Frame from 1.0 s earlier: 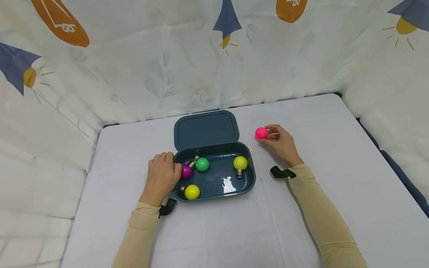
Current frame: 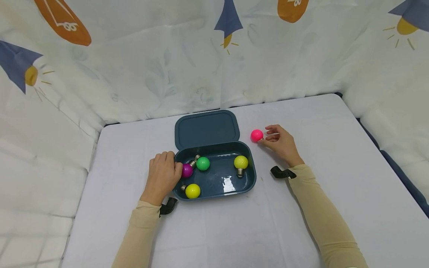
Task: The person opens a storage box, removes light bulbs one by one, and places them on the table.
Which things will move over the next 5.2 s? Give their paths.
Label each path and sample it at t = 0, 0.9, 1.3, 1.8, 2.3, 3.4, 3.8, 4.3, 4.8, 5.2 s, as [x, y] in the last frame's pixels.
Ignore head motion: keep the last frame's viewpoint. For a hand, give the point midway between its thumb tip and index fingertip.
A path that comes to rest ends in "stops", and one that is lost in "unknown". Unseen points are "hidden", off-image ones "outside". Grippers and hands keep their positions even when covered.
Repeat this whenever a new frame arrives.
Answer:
yellow light bulb: [241, 164] [241, 164] [241, 164] [241, 164] [241, 164] [241, 168] [243, 178] [241, 183] [238, 184] [231, 184]
right hand: [258, 135] [258, 134] [253, 132] [238, 147] [228, 158] [225, 168] [225, 178] [226, 186] [225, 189] [224, 192]

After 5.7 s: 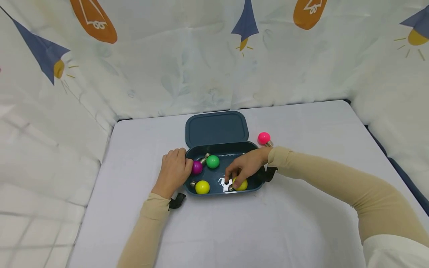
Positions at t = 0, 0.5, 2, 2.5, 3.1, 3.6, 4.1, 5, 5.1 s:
yellow light bulb: [240, 185] [244, 184] [244, 175] [243, 172] [249, 160] [260, 152] [273, 143] [297, 135] [297, 135]
right hand: [224, 188] [229, 189] [231, 177] [232, 171] [240, 157] [252, 148] [269, 137] [296, 129] [295, 129]

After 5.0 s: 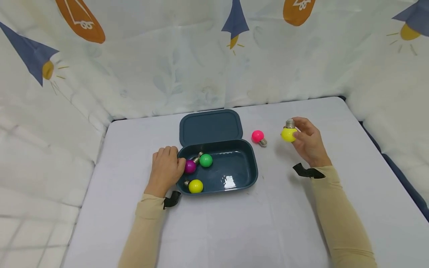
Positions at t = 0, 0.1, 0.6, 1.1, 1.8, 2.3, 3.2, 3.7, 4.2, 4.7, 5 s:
yellow light bulb: [289, 133] [289, 133] [281, 139] [276, 142] [275, 144] stops
right hand: [288, 127] [287, 127] [279, 134] [272, 137] [270, 139] [269, 140] [273, 137] [270, 135] [259, 132] [245, 133] [233, 136]

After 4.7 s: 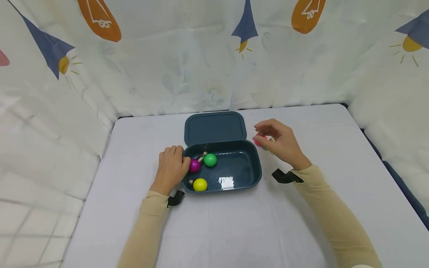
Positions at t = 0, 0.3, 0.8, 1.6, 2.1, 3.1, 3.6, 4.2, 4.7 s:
right hand: [250, 134] [239, 136] [224, 139] [200, 160] [192, 174] [188, 186] [187, 187] [188, 185] [192, 187]

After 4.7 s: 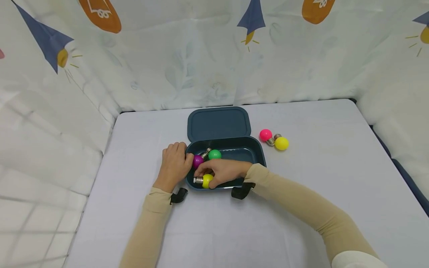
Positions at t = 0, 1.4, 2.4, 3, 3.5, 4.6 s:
yellow light bulb: [206, 181] [218, 167] [249, 153] [268, 148] [281, 144] [300, 137]
right hand: [195, 184] [206, 166] [240, 152] [261, 145] [274, 140] [294, 135]

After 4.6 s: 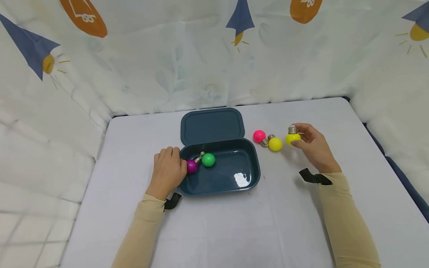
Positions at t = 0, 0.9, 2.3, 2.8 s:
yellow light bulb: [293, 138] [293, 142] [287, 145] [287, 145]

